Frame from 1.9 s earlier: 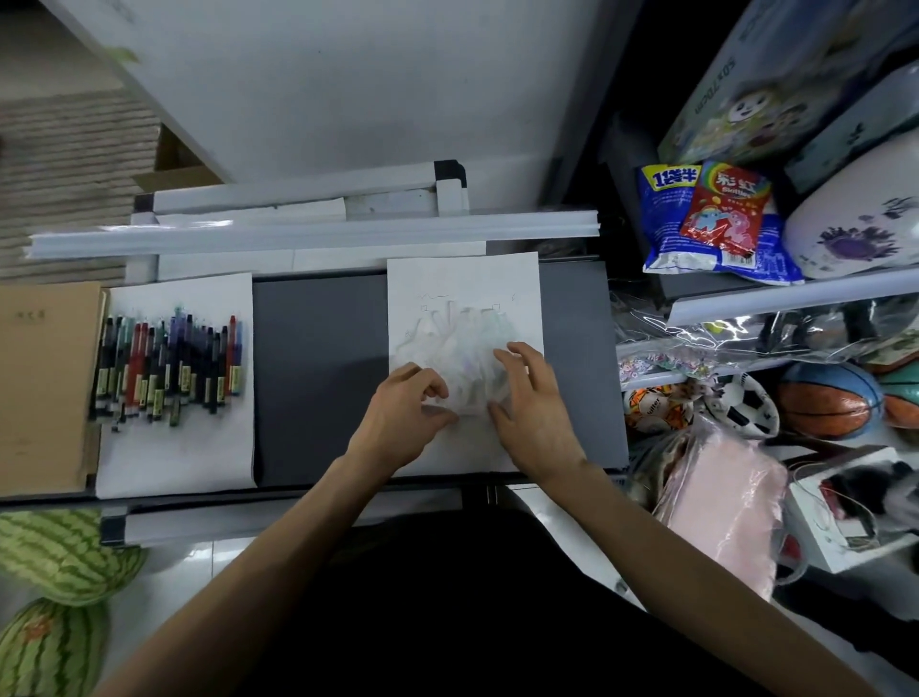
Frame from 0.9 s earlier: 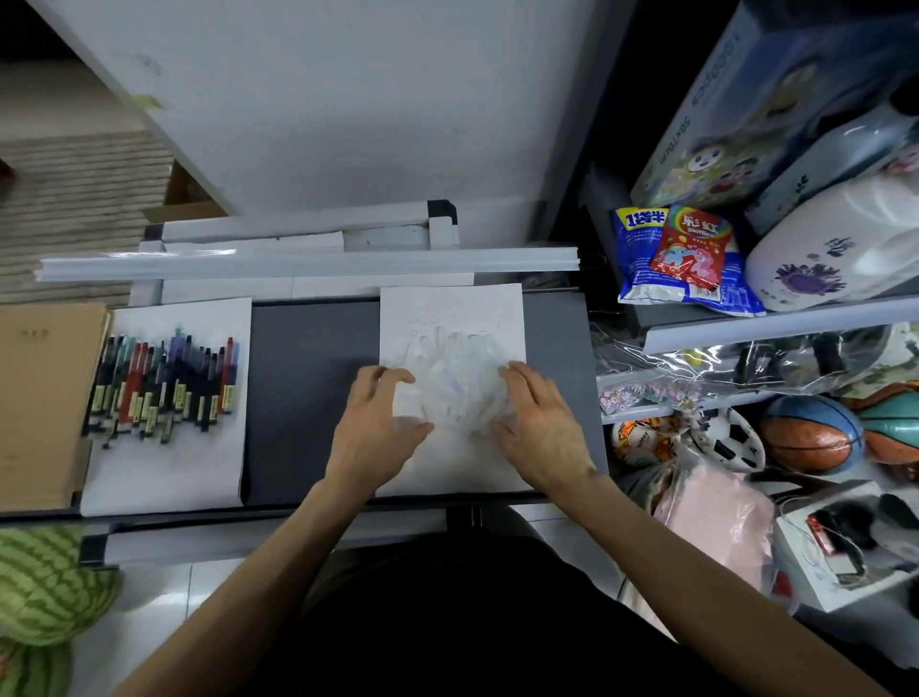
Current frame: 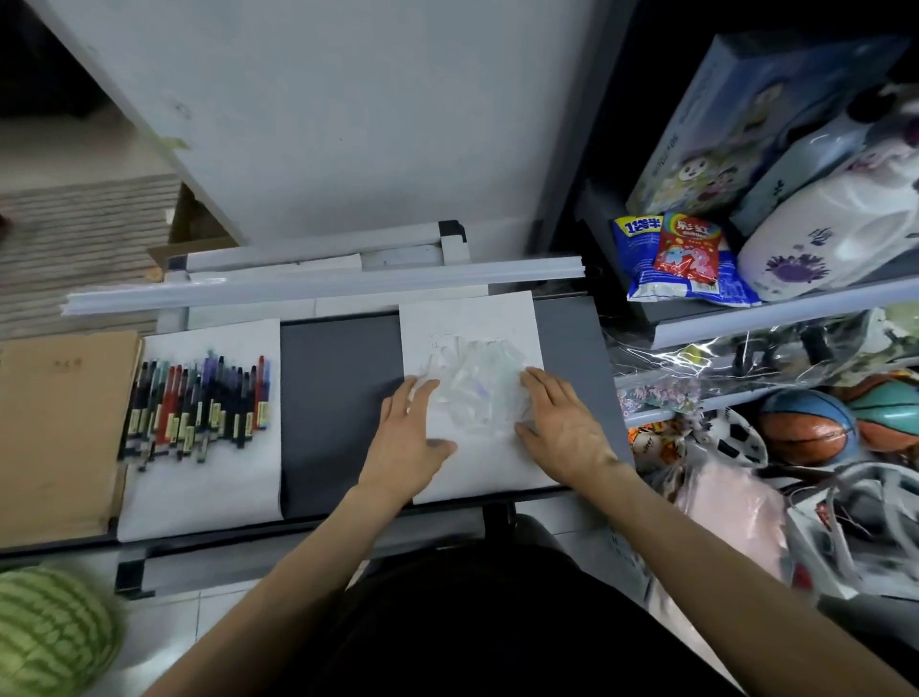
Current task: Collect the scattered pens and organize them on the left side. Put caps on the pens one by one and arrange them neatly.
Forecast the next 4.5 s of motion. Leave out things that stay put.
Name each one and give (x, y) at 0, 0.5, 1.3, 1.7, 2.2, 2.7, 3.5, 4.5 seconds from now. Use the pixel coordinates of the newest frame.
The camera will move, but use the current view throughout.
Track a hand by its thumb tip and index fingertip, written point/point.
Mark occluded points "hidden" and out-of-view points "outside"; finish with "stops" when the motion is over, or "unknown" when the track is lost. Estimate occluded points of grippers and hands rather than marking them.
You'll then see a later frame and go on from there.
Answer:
blue pen: (264, 395) (264, 395) hidden hidden (253, 403) (254, 420) (227, 437) (226, 446)
pile of clear pen caps: (478, 384) (457, 380) stops
left hand: (451, 440)/(434, 380) (371, 428)/(371, 405) (267, 395)/(249, 395) (258, 401)/(253, 394) (264, 406)/(250, 430) (265, 428)/(271, 448) (244, 430)/(270, 449) (269, 428)/(280, 458)
right hand: (525, 420)/(532, 369) (452, 417)/(463, 382) (388, 421)/(398, 399) (435, 414)/(438, 391) (460, 446)/(440, 422) (434, 436)/(434, 431) (293, 395)/(293, 388) (289, 409)/(288, 414)

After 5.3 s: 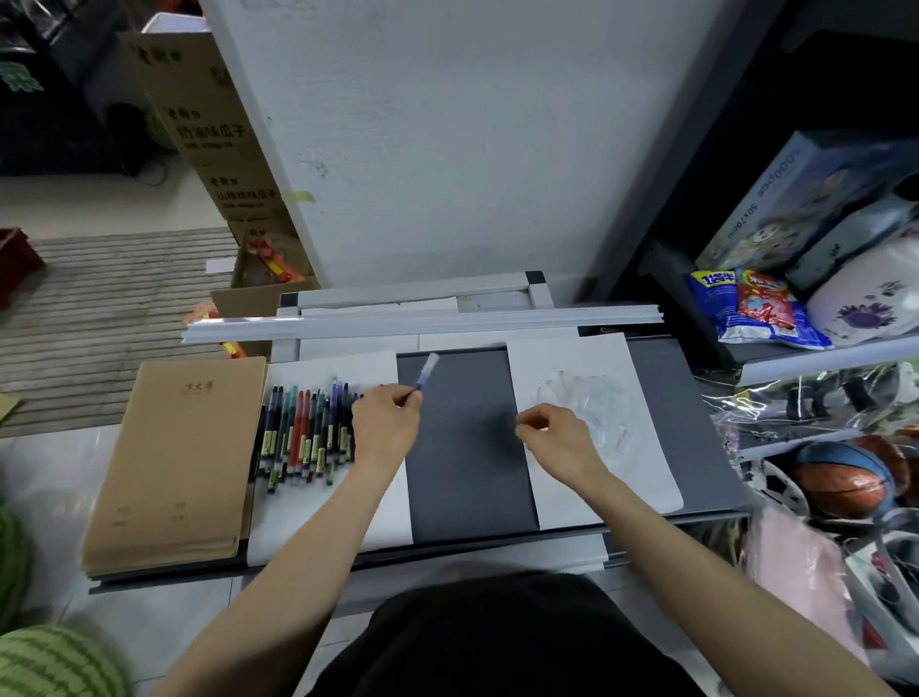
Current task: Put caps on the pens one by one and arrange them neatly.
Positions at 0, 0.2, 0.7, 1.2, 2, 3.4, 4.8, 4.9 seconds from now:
red pen: hidden hidden hidden (384, 405) (424, 406) (470, 470) (424, 390) (425, 390)
clear pen cap: hidden hidden hidden (518, 447) (508, 417) (488, 420) (422, 363) (422, 363)
left hand: (415, 396)/(422, 407) (415, 400)/(409, 421) (423, 403)/(411, 420) (385, 424)/(370, 431) (412, 427)/(423, 446) (472, 456)/(486, 480) (417, 411)/(417, 421) (420, 408)/(416, 421)
right hand: (523, 428)/(516, 423) (558, 424)/(552, 415) (547, 432)/(538, 418) (522, 439)/(524, 439) (510, 412)/(507, 410) (492, 424)/(484, 406) (592, 473)/(572, 443) (596, 470)/(574, 442)

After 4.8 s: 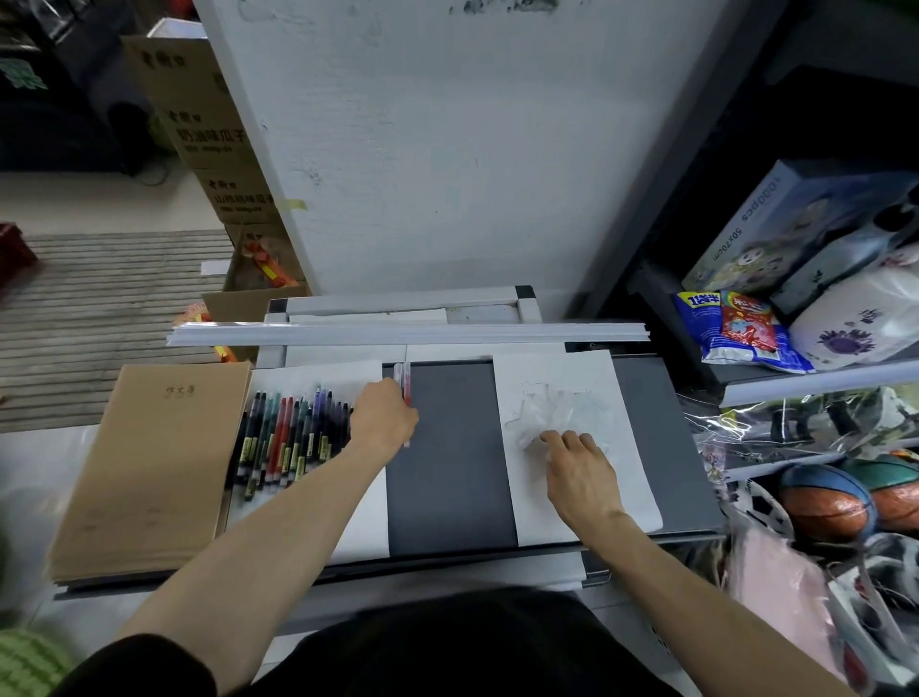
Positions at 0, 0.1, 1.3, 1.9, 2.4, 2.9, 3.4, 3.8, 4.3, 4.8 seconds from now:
black pen: hidden hidden (380, 424) (446, 404) (474, 394) (486, 442) (434, 397) (439, 395) (429, 398) (428, 396)
black pen: (349, 443) (349, 443) (349, 443) (349, 443) (349, 443) (349, 443) hidden hidden hidden (352, 420)
clear pen cap: hidden hidden (482, 429) (479, 385) (482, 389) (483, 400) (429, 367) stops
left hand: (399, 422)/(399, 432) (402, 419)/(398, 432) (391, 440)/(386, 462) (445, 417)/(434, 453) (459, 408)/(462, 442) (474, 433)/(480, 453) (426, 393)/(415, 409) (420, 391)/(419, 395) (423, 392)/(410, 396) (351, 436)/(342, 446)
right hand: (572, 489)/(554, 459) (576, 487)/(555, 458) (480, 428)/(481, 416) (490, 381)/(474, 373) (492, 379)/(475, 378) (487, 394)/(472, 388) (544, 446)/(537, 436) (563, 457)/(548, 446) (557, 469)/(533, 444) (525, 430)/(526, 429)

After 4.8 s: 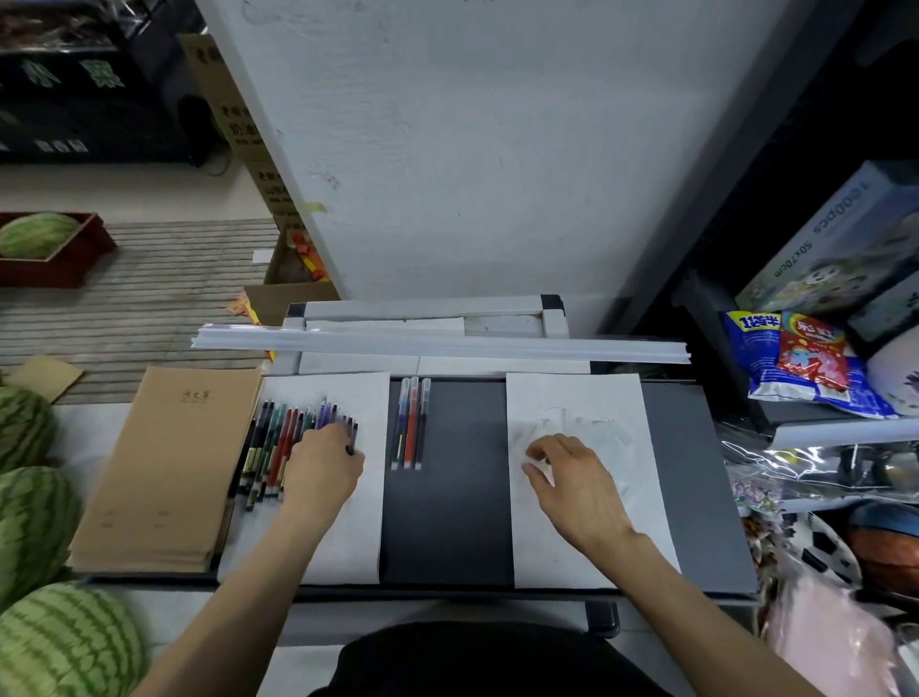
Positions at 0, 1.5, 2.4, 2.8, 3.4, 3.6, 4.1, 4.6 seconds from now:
black pen: (352, 438) (469, 467) (479, 466) (435, 438) (434, 432) stops
black pen: hidden (344, 454) (344, 454) (344, 454) (344, 454) (344, 454) (350, 433) (367, 443)
clear pen cap: hidden (503, 432) (496, 428) (436, 395) stops
left hand: (349, 455)/(339, 466) (474, 452)/(487, 491) (487, 476)/(485, 477) (441, 434)/(426, 439) (439, 439)/(418, 435) (440, 438)/(418, 443) (344, 445)/(343, 447) (369, 451)/(363, 456)
right hand: (529, 466)/(530, 465) (513, 423)/(505, 412) (513, 426)/(504, 412) (562, 485)/(560, 469) (551, 467)/(527, 438) (546, 463)/(520, 437) (525, 463)/(515, 451) (501, 439)/(496, 440)

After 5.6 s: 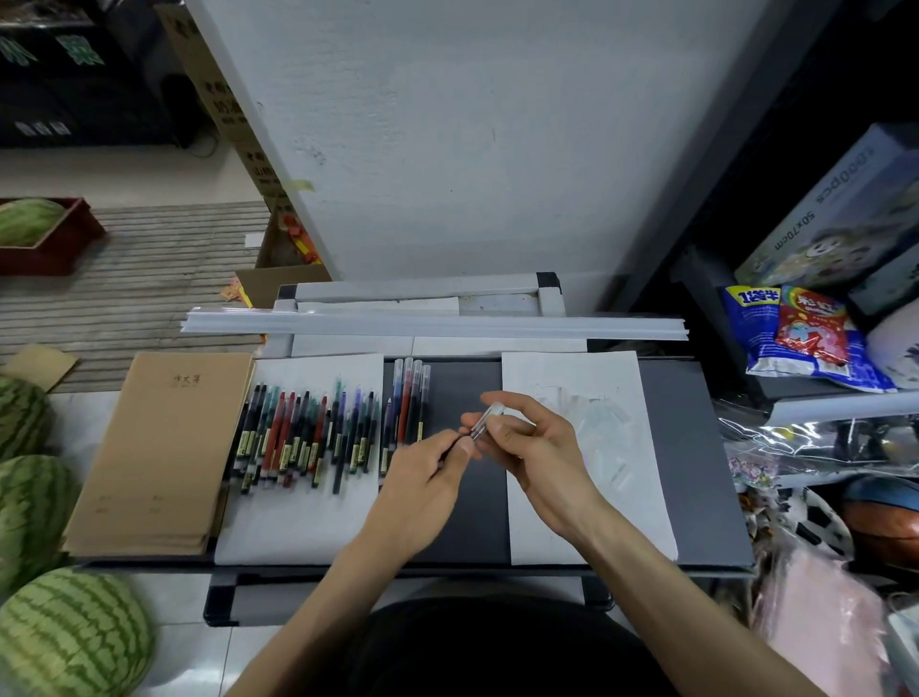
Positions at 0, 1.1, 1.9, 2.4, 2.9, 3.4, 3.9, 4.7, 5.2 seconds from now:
black pen: (459, 444) (475, 482) (437, 408) (432, 406) stops
green pen: (365, 431) (365, 431) hidden hidden hidden (376, 422) (447, 444) (465, 445) (456, 457)
clear pen cap: (490, 415) (498, 425) (443, 370) (436, 370) stops
clear pen cap: hidden hidden hidden hidden (498, 426) (503, 418) (507, 411) (489, 413) (460, 408)
left hand: (466, 439)/(481, 461) (486, 458)/(482, 475) (433, 401)/(428, 403) (424, 397)/(411, 408) (363, 442)/(359, 448) (382, 436)/(362, 445) (435, 447)/(450, 462) (467, 442)/(480, 466) (463, 454)/(455, 452)
right hand: (496, 423)/(483, 401) (501, 424)/(494, 404) (552, 455)/(538, 431) (557, 448)/(536, 430) (503, 428)/(497, 423) (497, 422)/(494, 427) (515, 398)/(502, 413) (490, 401)/(480, 411) (500, 443)/(499, 433)

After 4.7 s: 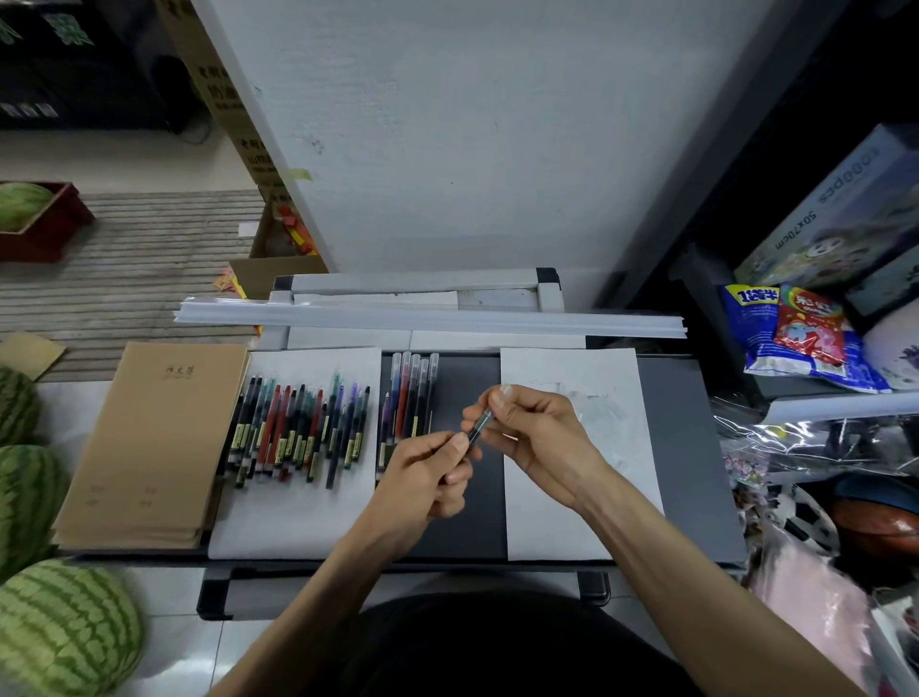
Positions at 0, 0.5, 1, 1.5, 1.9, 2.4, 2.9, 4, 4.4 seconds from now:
green pen: (468, 441) (456, 453) (441, 404) stops
purple pen: (383, 433) (383, 433) (383, 433) (383, 433) (383, 433) (384, 429) (415, 428) (455, 446) (461, 446)
clear pen cap: (492, 410) (460, 403) (443, 366) stops
left hand: (467, 437)/(480, 462) (462, 449)/(454, 447) (445, 405)/(430, 407) (451, 409)/(427, 415) (396, 431)/(373, 434) (379, 458)/(364, 474) (394, 448)/(404, 470) (443, 445)/(441, 486) (457, 449)/(468, 475)
right hand: (492, 396)/(481, 407) (499, 438)/(499, 429) (561, 461)/(544, 438) (556, 474)/(543, 447) (563, 474)/(545, 450) (567, 447)/(540, 430) (519, 421)/(510, 408) (495, 415)/(484, 429) (497, 412)/(482, 427)

